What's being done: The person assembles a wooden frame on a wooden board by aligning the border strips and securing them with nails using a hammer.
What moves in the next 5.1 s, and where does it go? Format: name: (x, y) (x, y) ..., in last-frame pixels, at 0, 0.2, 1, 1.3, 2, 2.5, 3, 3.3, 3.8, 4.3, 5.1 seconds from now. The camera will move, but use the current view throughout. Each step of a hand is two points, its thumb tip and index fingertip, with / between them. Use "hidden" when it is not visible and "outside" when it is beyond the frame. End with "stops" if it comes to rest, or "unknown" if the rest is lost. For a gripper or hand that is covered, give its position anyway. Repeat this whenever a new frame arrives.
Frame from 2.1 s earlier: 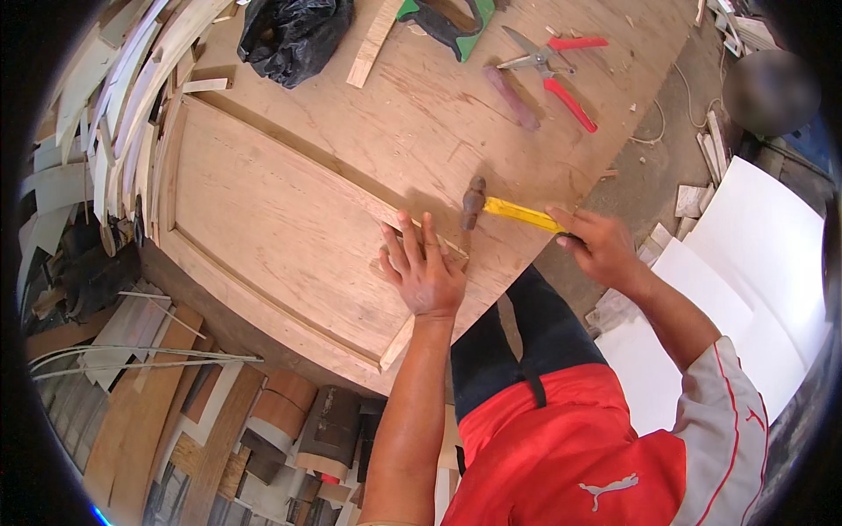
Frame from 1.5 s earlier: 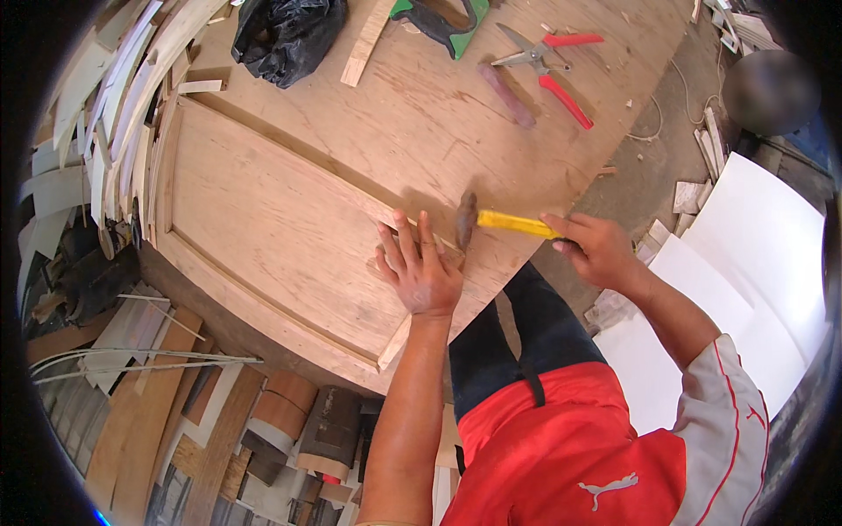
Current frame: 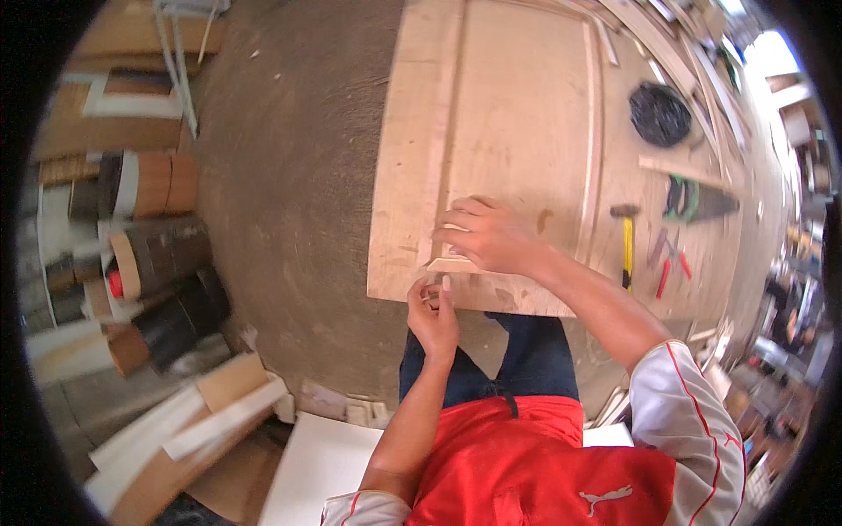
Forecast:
long wooden border strip: (442, 116) (444, 113) (441, 113) (441, 109) (445, 111) (444, 103) (439, 107) (442, 106) (444, 110) (444, 111) (439, 99)
left hand: (445, 282)/(426, 277) (466, 270)/(429, 271) (466, 255)/(431, 264) (464, 253)/(432, 259) (454, 248)/(415, 258) (445, 244)/(409, 252) (442, 247)/(408, 254) (442, 244)/(407, 250) (440, 243)/(406, 253) (441, 245)/(404, 256) (613, 153)/(601, 128)
right hand: (455, 249)/(439, 230) (435, 259)/(414, 253) (443, 246)/(430, 244) (439, 245)/(426, 243) (431, 237)/(418, 234) (431, 236)/(418, 236) (428, 238)/(416, 235) (429, 237)/(417, 234) (429, 238)/(415, 236) (431, 238)/(413, 236) (621, 117)/(619, 111)

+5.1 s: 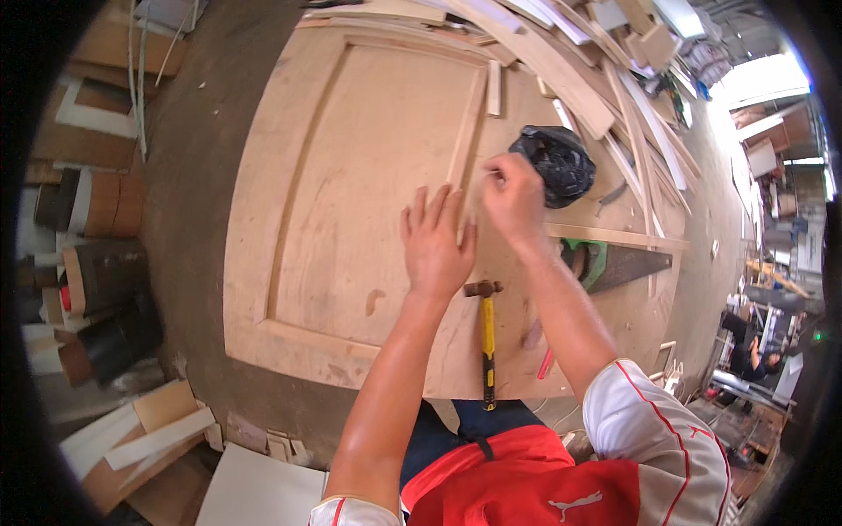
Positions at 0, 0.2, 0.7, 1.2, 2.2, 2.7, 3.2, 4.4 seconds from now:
small metal nail: hidden hidden hidden hidden hidden (548, 162) (340, 242) (253, 294)
left hand: (468, 221)/(453, 191) (541, 215)/(539, 177) (538, 216)/(529, 180) (529, 213)/(515, 183) (541, 224)/(533, 195) (521, 223)/(511, 198) (284, 331)/(263, 332) (290, 318)/(272, 320)
right hand: (489, 174)/(487, 166) (552, 164)/(550, 160) (537, 170)/(541, 168) (553, 167)/(552, 167) (546, 171)/(548, 172) (550, 165)/(549, 166) (342, 245)/(347, 240) (255, 296)/(255, 294)

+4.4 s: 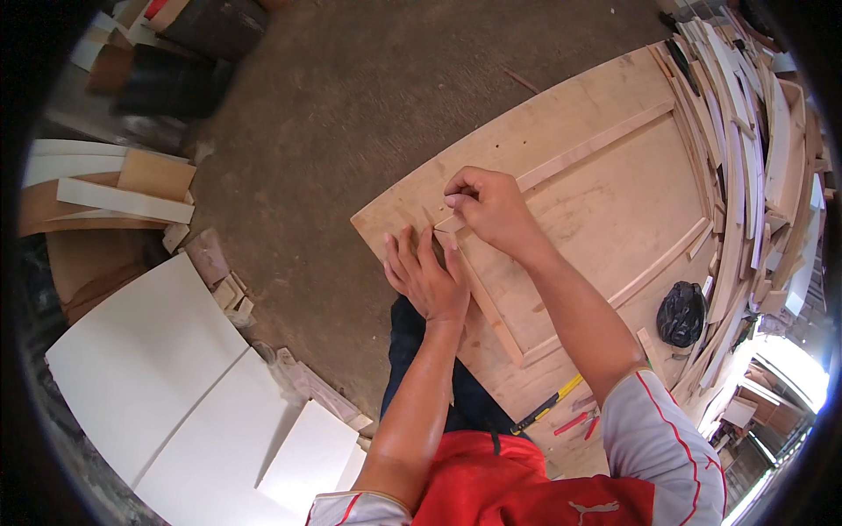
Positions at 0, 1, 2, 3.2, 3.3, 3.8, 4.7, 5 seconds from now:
hammer with yellow and black handle: (560, 393) (560, 393) (560, 393) (560, 393) (560, 393) (568, 376) (549, 191) (533, 180)
small metal nail: (449, 196) (446, 211) (444, 214) hidden hidden hidden hidden hidden
left hand: (450, 245)/(424, 227) (457, 256)/(438, 236) (462, 250)/(437, 224) (450, 244)/(431, 218) (450, 243)/(430, 217) (440, 232)/(407, 214) (463, 243)/(446, 222) (462, 242)/(446, 223)
right hand: (450, 200)/(450, 197) (452, 214)/(455, 214) (450, 211)/(453, 210) (527, 236)/(532, 221) (537, 247)/(544, 232) (569, 362)/(580, 368) (518, 191)/(516, 175) (502, 183)/(499, 170)

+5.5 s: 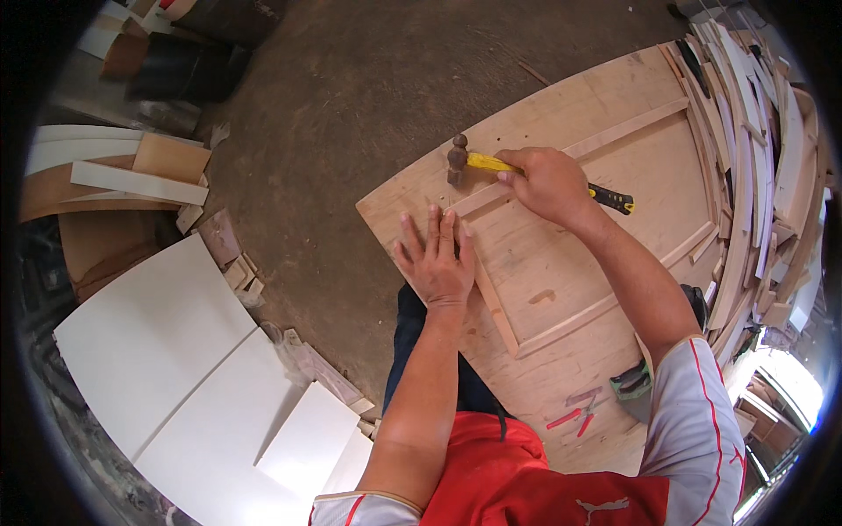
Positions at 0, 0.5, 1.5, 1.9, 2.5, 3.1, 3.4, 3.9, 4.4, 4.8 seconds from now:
left hand: (462, 232)/(448, 212) (461, 233)/(449, 214) (462, 235)/(451, 214) (467, 237)/(449, 218) (468, 238)/(455, 221) (461, 236)/(454, 221) (460, 238)/(456, 222) (463, 239)/(459, 223) stops

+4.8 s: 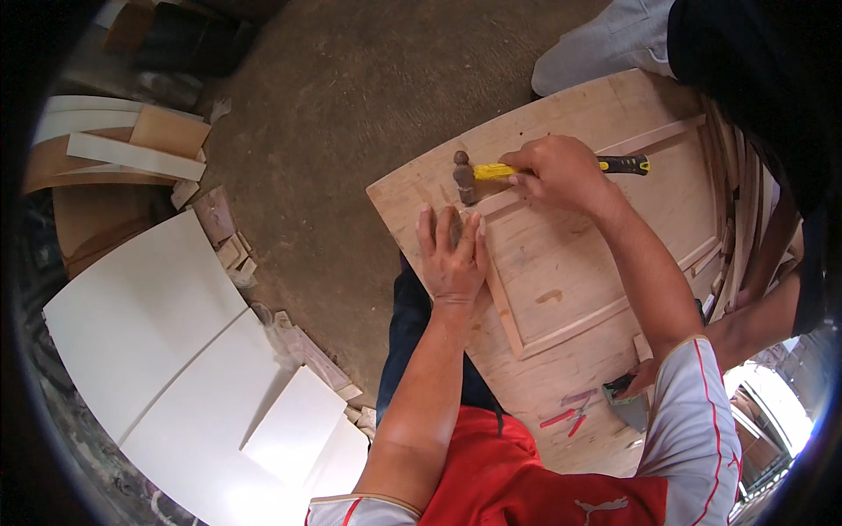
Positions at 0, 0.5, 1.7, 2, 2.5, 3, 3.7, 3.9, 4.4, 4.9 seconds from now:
hammer with yellow and black handle: (545, 168) (548, 186) (553, 197) (555, 198) (556, 200) (556, 200) (547, 177) (552, 160) (542, 155) (539, 166)
left hand: (478, 231)/(475, 216) (481, 232)/(456, 217) (483, 234)/(465, 220) (479, 235)/(462, 219) (500, 234)/(487, 222) (529, 259)/(521, 251) (527, 266)/(527, 258) stops
right hand: (520, 174)/(511, 160) (524, 201)/(529, 180) (522, 205)/(533, 189) (524, 206)/(534, 190) (525, 205)/(534, 182) (539, 205)/(534, 184) (526, 191)/(508, 176) (527, 172)/(512, 154) (516, 173)/(495, 162) (515, 177)/(495, 169)

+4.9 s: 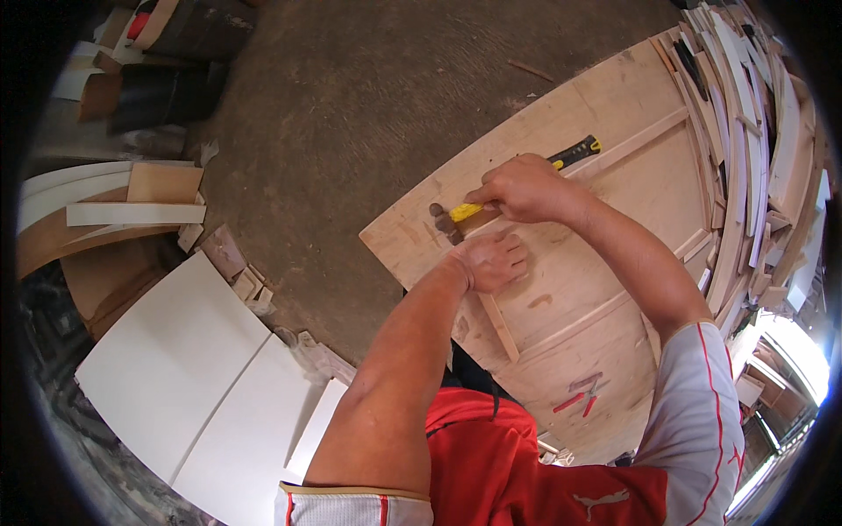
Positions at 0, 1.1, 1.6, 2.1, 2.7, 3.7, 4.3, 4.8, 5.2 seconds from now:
hammer with yellow and black handle: (510, 191) (612, 245) (609, 268) stops
left hand: (514, 277)/(513, 269) (454, 218)/(449, 205) (440, 254)/(469, 225) (443, 238)/(488, 229) (444, 233)/(476, 248) (478, 268)/(485, 295) unknown
right hand: (491, 202)/(472, 195) (603, 249)/(623, 233) (546, 240)/(555, 239) (551, 237)/(555, 238) (552, 242)/(557, 243) (443, 242)/(442, 244) (452, 245)/(453, 244) (452, 245)/(451, 246) (448, 246)/(447, 248)

